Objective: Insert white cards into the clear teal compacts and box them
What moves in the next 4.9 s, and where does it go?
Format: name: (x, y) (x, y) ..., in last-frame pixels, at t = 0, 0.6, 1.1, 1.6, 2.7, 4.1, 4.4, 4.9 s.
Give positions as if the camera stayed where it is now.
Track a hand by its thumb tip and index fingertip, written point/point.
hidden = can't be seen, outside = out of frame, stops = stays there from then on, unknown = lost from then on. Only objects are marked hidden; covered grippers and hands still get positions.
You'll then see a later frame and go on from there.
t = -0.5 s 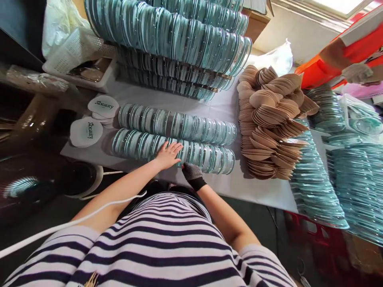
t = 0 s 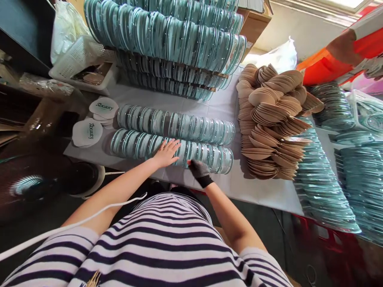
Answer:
left hand: (178, 158)/(181, 145) (187, 160)/(190, 147) (186, 160)/(190, 147) (198, 163)/(202, 150) (207, 167)/(212, 154) (217, 169)/(219, 153) (217, 169)/(219, 154) (213, 168)/(218, 152)
right hand: (189, 161)/(189, 162) (192, 147)/(192, 146) (188, 174)/(186, 173) (200, 146)/(201, 145) (211, 150)/(211, 148) (222, 155)/(222, 156) (217, 177)/(216, 178) (212, 183)/(210, 185)

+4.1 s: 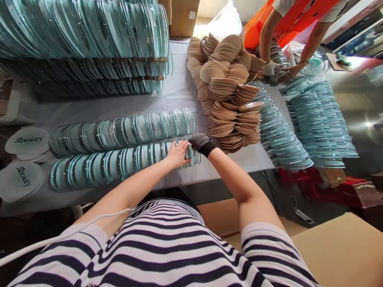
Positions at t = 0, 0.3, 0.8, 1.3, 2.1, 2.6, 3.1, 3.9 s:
stack of white printed cards: (20, 179) (20, 179) (20, 179) (14, 175) (33, 171) (26, 177) (121, 153) (188, 135)
left hand: (191, 159)/(190, 143) (191, 159)/(190, 144) (185, 161)/(186, 143) (26, 181)/(13, 174) (25, 175)/(19, 173) (26, 179)/(38, 173) (121, 155)/(125, 151) (185, 136)/(185, 133)
right hand: (192, 145)/(193, 145) (196, 166)/(195, 167) (194, 173)/(193, 174) (49, 175)/(63, 166) (51, 172)/(61, 167) (36, 175)/(50, 168) (132, 160)/(133, 150) (198, 161)/(200, 161)

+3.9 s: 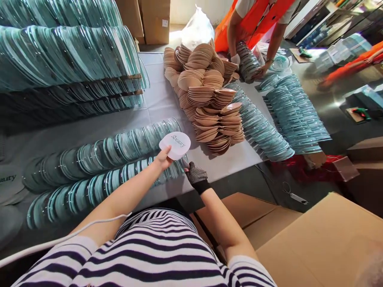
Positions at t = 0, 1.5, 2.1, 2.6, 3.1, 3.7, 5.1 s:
stack of white printed cards: (175, 145) (167, 149) (162, 147) (163, 148) (163, 152) (147, 153) (149, 160)
white printed card: hidden (187, 151) (175, 168) hidden hidden hidden hidden
left hand: (172, 146)/(172, 143) (167, 150)/(167, 147) (160, 149)/(160, 145) (160, 149)/(161, 146) (161, 153)/(161, 149) (146, 153)/(148, 150) (147, 160)/(148, 155)
right hand: (188, 169)/(191, 168) (189, 161)/(190, 157) (178, 174)/(180, 174) (175, 173)/(174, 173) (181, 155)/(185, 147) (181, 188)/(184, 182) (166, 161)/(171, 149)

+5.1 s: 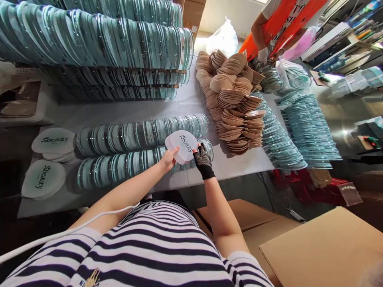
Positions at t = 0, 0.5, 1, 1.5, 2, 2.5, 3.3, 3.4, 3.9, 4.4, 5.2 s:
stack of white printed cards: (181, 146) (168, 139) (169, 140) (169, 140) (168, 140) (168, 140) (165, 149) (161, 148) (157, 141) stops
white printed card: hidden (189, 167) (179, 162) hidden hidden hidden hidden hidden hidden hidden hidden
white printed card: hidden hidden hidden hidden hidden hidden hidden (169, 147) (175, 178) (168, 164) hidden
left hand: (179, 146)/(179, 143) (166, 140)/(166, 137) (166, 140)/(166, 137) (166, 141)/(167, 138) (165, 140)/(166, 138) (166, 141)/(166, 139) (164, 150)/(165, 146) (163, 150)/(164, 146) (153, 142)/(155, 140) (155, 143)/(156, 141) (151, 144)/(153, 142)
right hand: (196, 149)/(200, 141) (194, 178)/(193, 171) (180, 167)/(182, 167) (179, 165)/(180, 166) (174, 163)/(172, 161) (175, 163)/(176, 167) (177, 154)/(179, 146) (171, 156)/(171, 149) (177, 182)/(178, 180) (171, 168)/(171, 170) (163, 158)/(163, 161)

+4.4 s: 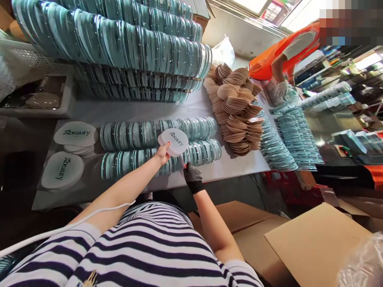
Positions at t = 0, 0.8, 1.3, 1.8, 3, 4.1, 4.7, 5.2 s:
stack of white printed cards: (174, 142) (171, 143) (171, 141) (173, 144) (165, 145) (162, 145) (160, 148) (150, 143)
white printed card: hidden hidden hidden hidden (191, 143) (170, 164) hidden hidden
left hand: (171, 142)/(171, 140) (167, 143)/(169, 141) (167, 141)/(170, 139) (169, 143)/(172, 141) (162, 145)/(162, 143) (158, 144)/(159, 142) (160, 148)/(160, 145) (147, 143)/(147, 140)
right hand: (185, 166)/(185, 167) (178, 156)/(178, 159) (174, 156)/(179, 162) (173, 154)/(170, 152) (196, 154)/(194, 152) (169, 168)/(167, 168) (170, 153)/(173, 143) (174, 182)/(173, 177)

